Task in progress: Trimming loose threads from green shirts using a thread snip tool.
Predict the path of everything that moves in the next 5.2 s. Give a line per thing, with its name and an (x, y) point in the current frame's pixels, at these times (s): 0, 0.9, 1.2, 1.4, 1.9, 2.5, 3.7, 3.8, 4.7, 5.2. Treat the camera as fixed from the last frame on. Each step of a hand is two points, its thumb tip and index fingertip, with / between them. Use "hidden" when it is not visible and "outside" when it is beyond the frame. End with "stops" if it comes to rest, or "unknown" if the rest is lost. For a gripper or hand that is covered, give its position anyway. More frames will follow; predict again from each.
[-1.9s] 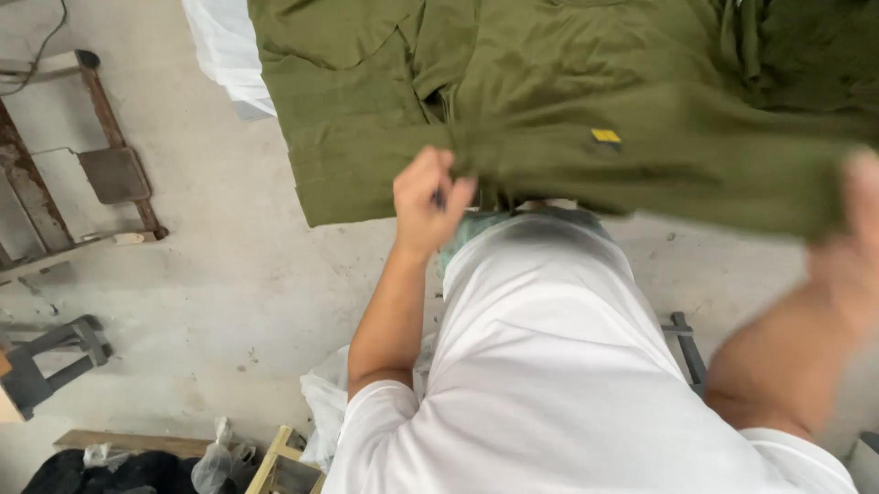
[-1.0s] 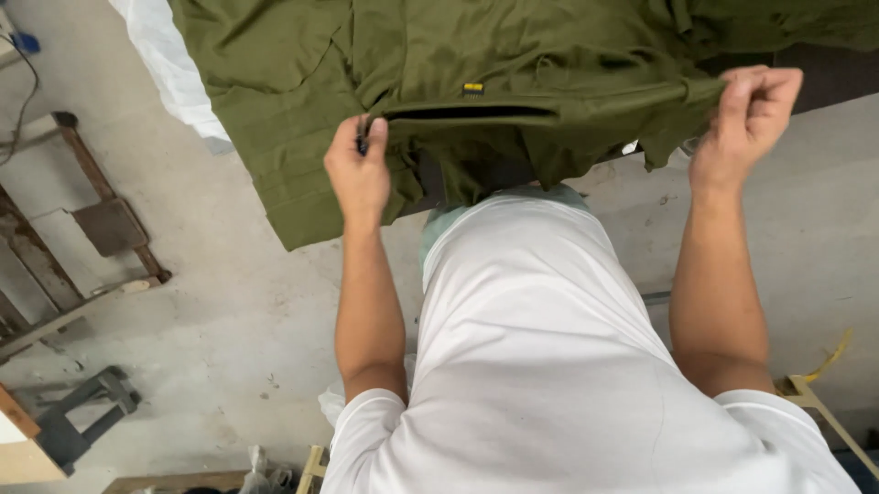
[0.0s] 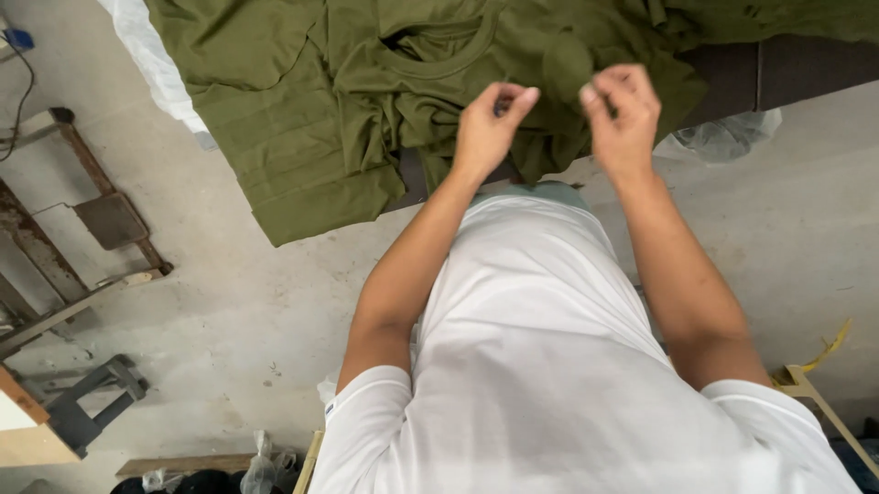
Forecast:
olive green T-shirt: (508, 89) (567, 206) (523, 193) (518, 164) (519, 154) (546, 129) (576, 31) (575, 32) (581, 48) (580, 76)
black thread snips: (501, 104) (474, 204) (444, 170) (394, 154) (486, 147) (523, 130) (557, 5) (556, 5) (561, 11) (557, 29)
left hand: (534, 94)/(528, 100) (510, 194)/(508, 201) (499, 187)/(479, 179) (415, 137)/(404, 114) (491, 165)/(478, 125) (533, 142)/(517, 101) (560, 27)/outside (560, 28)/outside (566, 32)/outside (566, 45)/outside
right hand: (586, 87)/(591, 84) (633, 147)/(620, 169) (550, 158)/(556, 151) (534, 124)/(527, 110) (521, 114)/(516, 109) (555, 81)/(552, 73) outside outside (585, 2)/(568, 4) (580, 29)/(570, 37)

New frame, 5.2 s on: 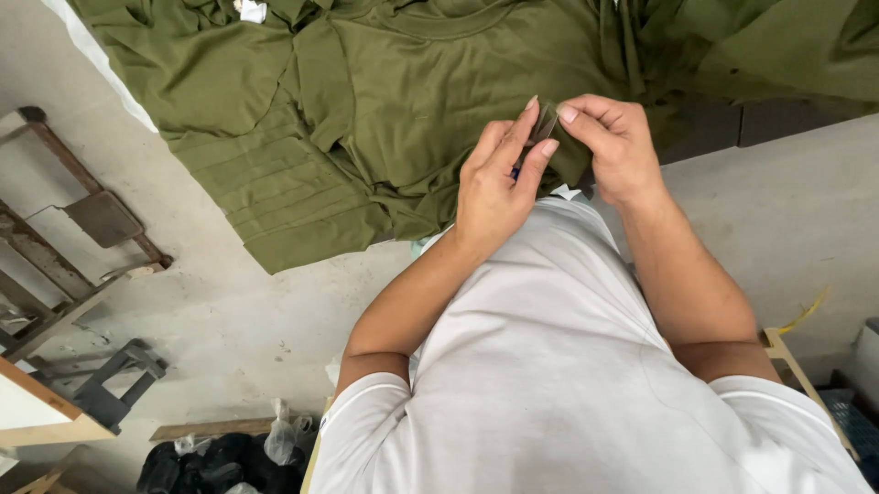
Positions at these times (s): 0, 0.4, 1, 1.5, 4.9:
olive green T-shirt: (563, 158) (553, 193) (543, 245) (511, 274) (40, 315)
black thread snips: (537, 133) (538, 180) (532, 254) (497, 285) outside
left hand: (547, 146)/(532, 105) (542, 191)/(528, 157) (538, 260)/(524, 235) (502, 291)/(486, 268) outside
right hand: (563, 112)/(554, 117) (563, 133)/(553, 148) (545, 200)/(542, 214) (517, 236)/(508, 239) unknown

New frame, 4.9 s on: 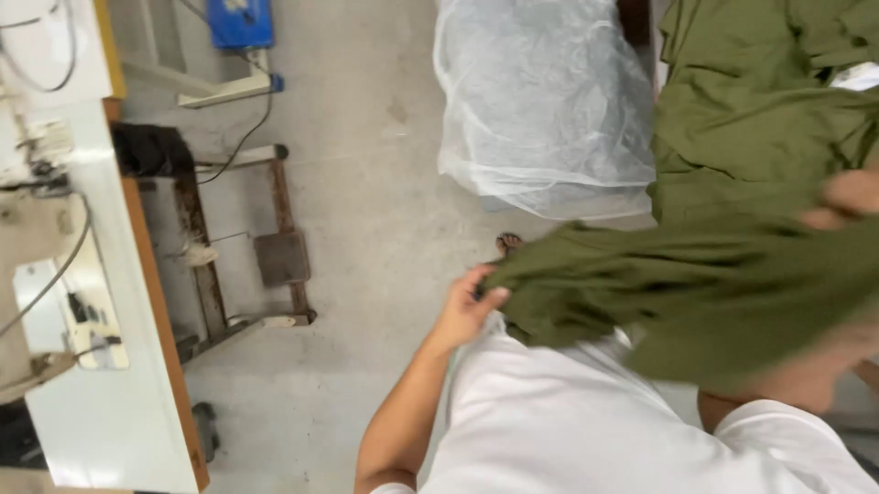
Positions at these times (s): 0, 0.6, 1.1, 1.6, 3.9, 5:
olive green T-shirt: (673, 288) (413, 131) (473, 162) (502, 203) (407, 230) (260, 1)
left hand: (514, 290)/(512, 274) (395, 171)/(432, 92) (465, 130)/(469, 123) (493, 190)/(474, 190) (400, 226)/(392, 228) outside/(248, 23)

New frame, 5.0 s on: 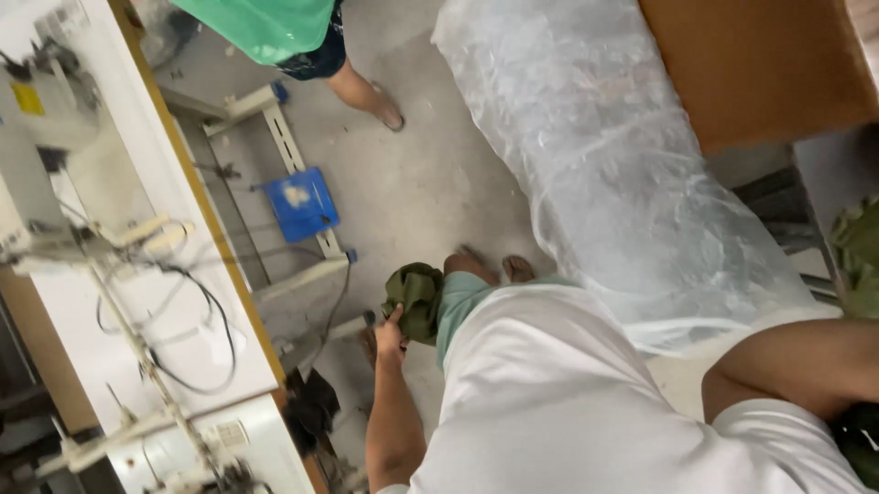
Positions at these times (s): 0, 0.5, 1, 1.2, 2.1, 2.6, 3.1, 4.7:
olive green T-shirt: (415, 299) (325, 65) outside outside outside outside outside hidden
left hand: (404, 306)/(403, 316) (317, 31)/(301, 54) outside outside outside outside outside outside

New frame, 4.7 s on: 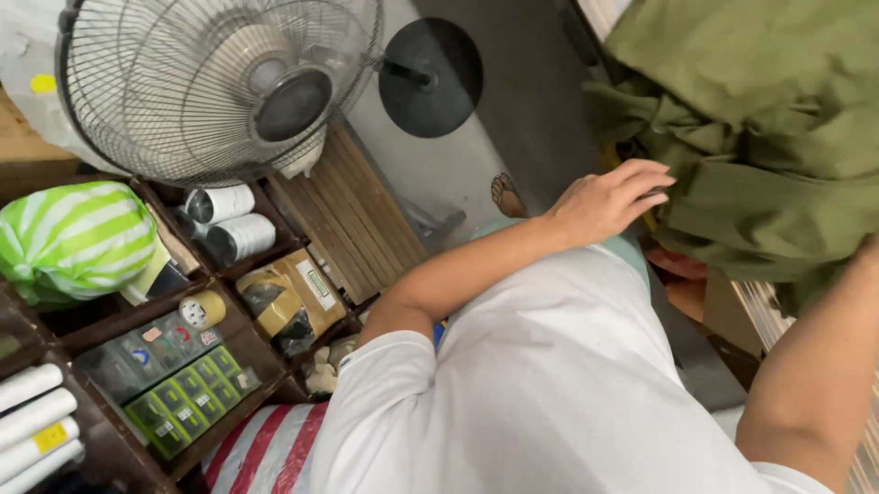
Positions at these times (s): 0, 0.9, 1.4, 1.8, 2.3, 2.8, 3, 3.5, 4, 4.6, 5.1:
olive green T-shirt: hidden hidden hidden hidden outside (775, 149) (802, 145) (824, 121) (847, 111) (825, 126) (835, 126)
black thread snips: hidden hidden hidden hidden (857, 92) outside (853, 6) (789, 51) (808, 50) (812, 45) outside
left hand: (661, 192)/(670, 178) (504, 112)/(506, 103) (530, 85)/(533, 79) (573, 104)/(580, 101) (868, 148)/outside outside outside (805, 50)/(801, 37) (824, 47)/(822, 33) (826, 44)/(829, 30) outside

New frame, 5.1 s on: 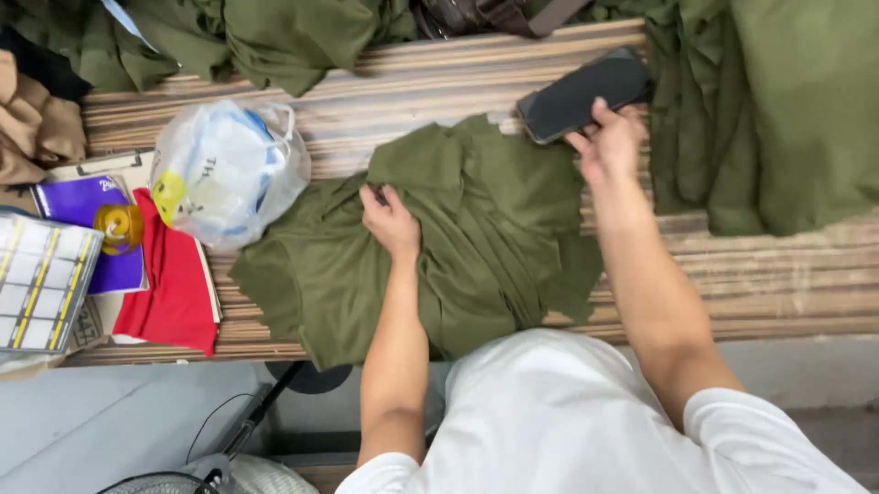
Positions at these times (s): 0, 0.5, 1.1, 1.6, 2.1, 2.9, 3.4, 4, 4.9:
olive green T-shirt: (453, 240) (453, 233) (448, 236) (450, 240) (401, 392) (468, 352) (461, 325) (492, 336) (476, 357)
black thread snips: (379, 196) (373, 189) (370, 193) (369, 190) (365, 248) (354, 386) (385, 323) (442, 295) (408, 320)
black smartphone: (584, 96) (536, 86) (517, 84) (527, 76) (618, 257) hidden hidden hidden hidden
left hand: (381, 190)/(380, 194) (377, 180)/(378, 195) (375, 185)/(377, 197) (373, 186)/(376, 196) (305, 410)/(308, 430) (390, 374)/(383, 369) (409, 329)/(399, 313) (461, 295)/(461, 290) (429, 332)/(431, 335)
right hand: (596, 97)/(605, 97) (542, 124)/(526, 122) (516, 115)/(551, 68) (515, 113)/(564, 73) (634, 470)/(609, 458) (521, 341)/(521, 333) (520, 312)/(526, 298) (557, 321)/(557, 318) (518, 342)/(513, 329)

